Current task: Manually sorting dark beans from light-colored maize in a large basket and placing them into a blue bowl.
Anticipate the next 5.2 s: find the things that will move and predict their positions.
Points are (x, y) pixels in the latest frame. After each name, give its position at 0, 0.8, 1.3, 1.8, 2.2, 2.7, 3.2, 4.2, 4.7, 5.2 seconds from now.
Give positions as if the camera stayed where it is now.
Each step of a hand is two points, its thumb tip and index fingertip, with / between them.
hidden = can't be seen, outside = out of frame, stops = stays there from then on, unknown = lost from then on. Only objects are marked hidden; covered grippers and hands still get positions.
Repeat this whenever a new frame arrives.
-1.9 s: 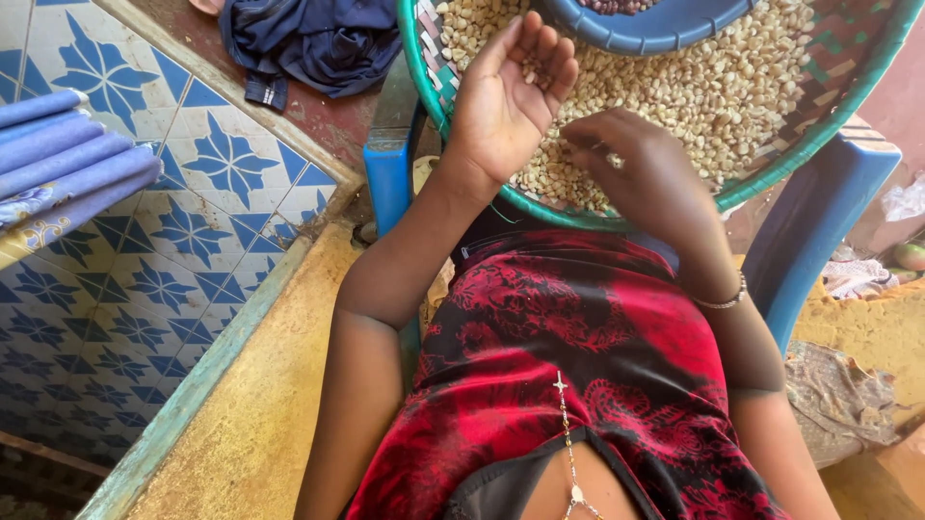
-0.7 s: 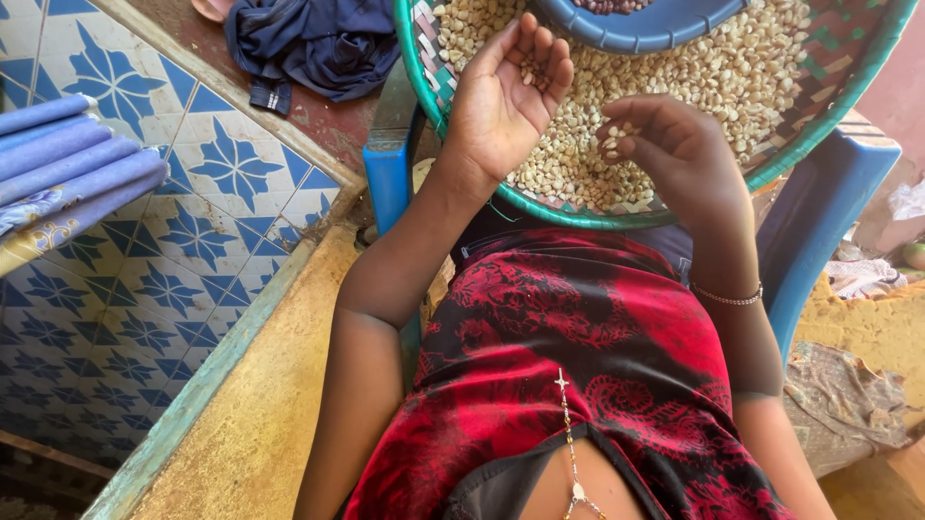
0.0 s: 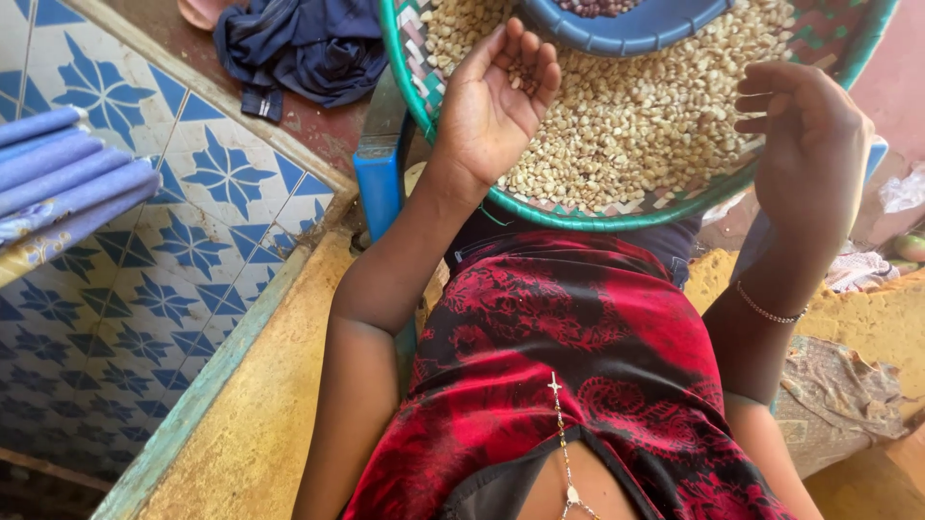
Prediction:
small handful of maize kernels: (519, 77) (522, 76) (519, 74) (519, 75) (519, 73) (518, 74) (521, 75) (519, 74) (567, 115) (552, 99)
left hand: (500, 31)/(517, 28) (500, 29)/(515, 28) (497, 30)/(512, 26) (497, 30)/(512, 26) (496, 29)/(511, 25) (497, 30)/(512, 26) (500, 29)/(515, 27) (499, 30)/(514, 26) (564, 68)/(596, 66) (543, 52)/(572, 48)
right hand: (790, 106)/(750, 78) (563, 227)/(529, 187) (740, 104)/(723, 89) (732, 97)/(712, 92) (617, 171)/(606, 164) (655, 106)/(643, 87) (656, 108)/(643, 87) (640, 124)/(635, 91) (622, 153)/(629, 130) (619, 176)/(610, 174)

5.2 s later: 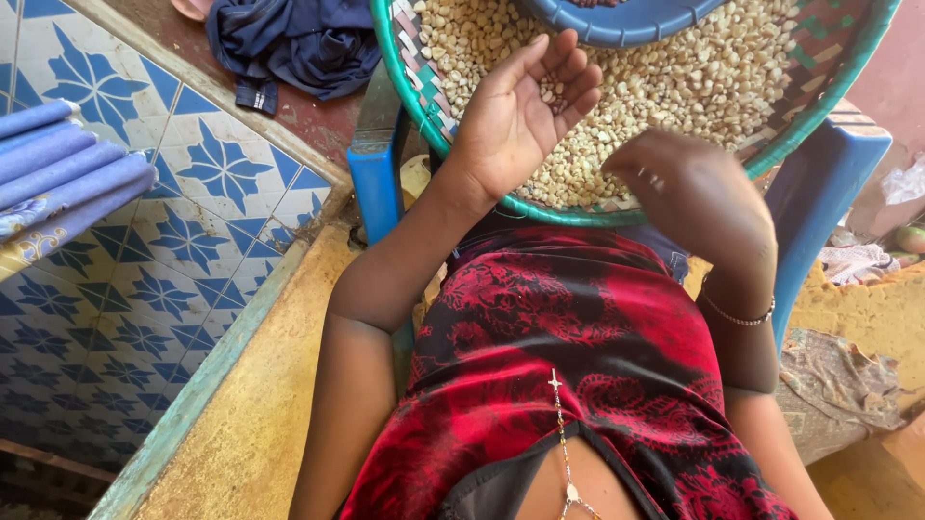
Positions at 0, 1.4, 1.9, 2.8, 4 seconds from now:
left hand: (541, 43)/(571, 39) (542, 44)/(568, 38) (557, 54)/(590, 50) (534, 43)/(556, 37) (525, 45)/(547, 36)
right hand: (619, 170)/(610, 168) (619, 163)/(607, 154) (696, 93)/(700, 94) (559, 191)/(559, 145) (771, 79)/(742, 63)

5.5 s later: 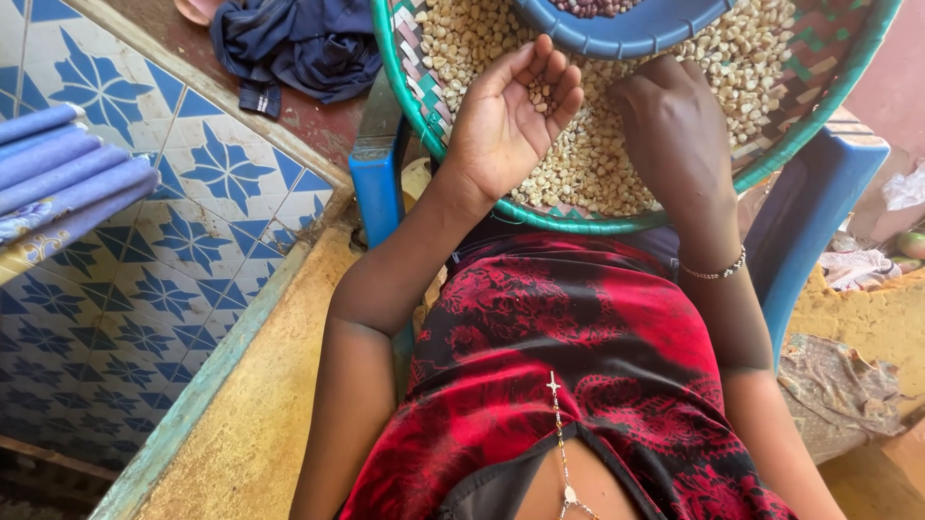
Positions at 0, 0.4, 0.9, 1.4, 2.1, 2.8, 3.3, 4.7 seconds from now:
small handful of maize kernels: (541, 97) (542, 98) (542, 97) (560, 109) (544, 99) stops
left hand: (528, 50)/(547, 44) (528, 50)/(550, 44) (531, 50)/(552, 46) (554, 64)/(588, 63) (532, 53)/(554, 49) (528, 51)/(547, 45) stops
right hand: (613, 95)/(614, 92) (620, 99)/(618, 99) (690, 106)/(689, 109) (738, 90)/(724, 80) (577, 179)/(578, 148) (684, 173)/(665, 177) (712, 150)/(699, 158) (610, 135)/(613, 142)

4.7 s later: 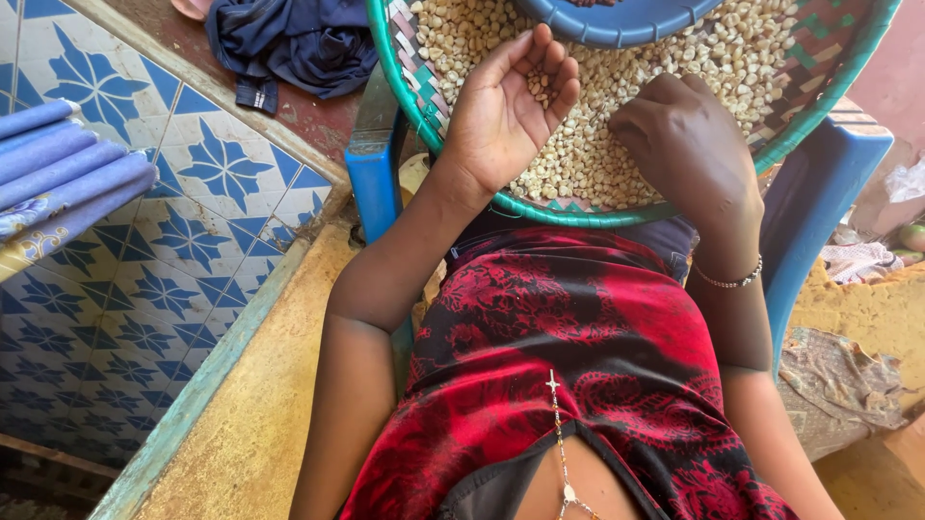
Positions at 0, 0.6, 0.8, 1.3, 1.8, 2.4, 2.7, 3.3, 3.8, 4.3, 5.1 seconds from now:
small handful of maize kernels: (539, 87) (545, 88) (560, 97) (546, 78) (529, 66) (531, 71) (525, 65) (471, 31) (472, 33) stops
left hand: (525, 38)/(546, 32) (532, 40)/(556, 36) (553, 48)/(587, 49) (530, 27)/(560, 23) (513, 15)/(539, 10) (518, 20)/(544, 15) (507, 9)/(530, 10) outside outside outside outside
right hand: (613, 125)/(616, 132) (663, 146)/(665, 149) (668, 111)/(669, 113) (613, 123)/(603, 117) (577, 176)/(577, 174) (591, 140)/(587, 137) (601, 96)/(565, 105) (566, 163)/(563, 149) (698, 137)/(676, 145) (664, 127)/(659, 122) (579, 128)/(595, 139)

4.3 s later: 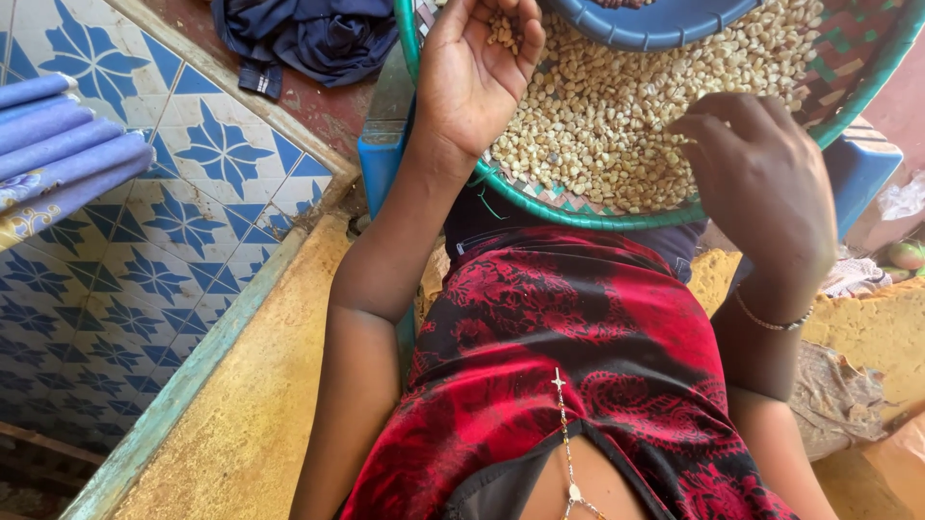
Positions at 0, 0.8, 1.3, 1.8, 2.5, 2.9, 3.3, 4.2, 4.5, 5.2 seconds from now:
small handful of maize kernels: (502, 33) (504, 36) (562, 99) (536, 70) stops
left hand: outside outside (557, 46)/(579, 49) (520, 21)/(536, 20) (510, 18)/(526, 21) stops
right hand: (684, 136)/(680, 131) (599, 133)/(614, 144) (624, 120)/(624, 116) (550, 185)/(546, 143) (689, 134)/(673, 126) (744, 112)/(714, 96) (664, 127)/(677, 85) (700, 131)/(683, 126) (666, 137)/(646, 132) (600, 154)/(598, 143)

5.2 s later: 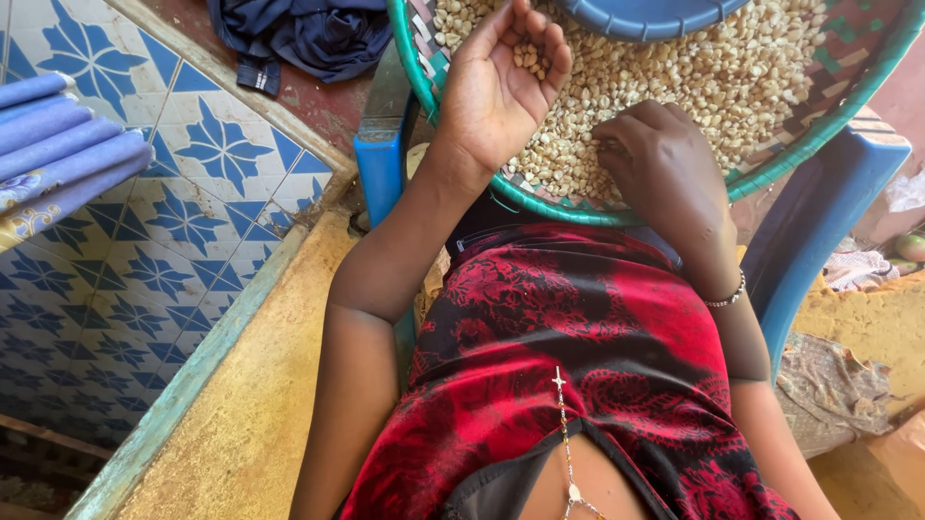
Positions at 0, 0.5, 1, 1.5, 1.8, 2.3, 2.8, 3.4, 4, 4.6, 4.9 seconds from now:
left hand: (508, 9)/(522, 10) (508, 9)/(524, 10) (514, 9)/(540, 15) (672, 156)/(680, 155) (690, 200)/(715, 137) (677, 197)/(708, 62) (521, 21)/outside (611, 129)/(596, 69) (559, 117)/(582, 113) (522, 106)/(598, 62) (542, 101)/(600, 53)
right hand: (600, 149)/(598, 138) (598, 146)/(596, 138) (623, 131)/(617, 118) (623, 158)/(619, 149) (637, 160)/(640, 145) (652, 138)/(633, 94) outside (693, 83)/(704, 107) (655, 198)/(634, 186) (689, 161)/(678, 158) (731, 160)/(674, 147)

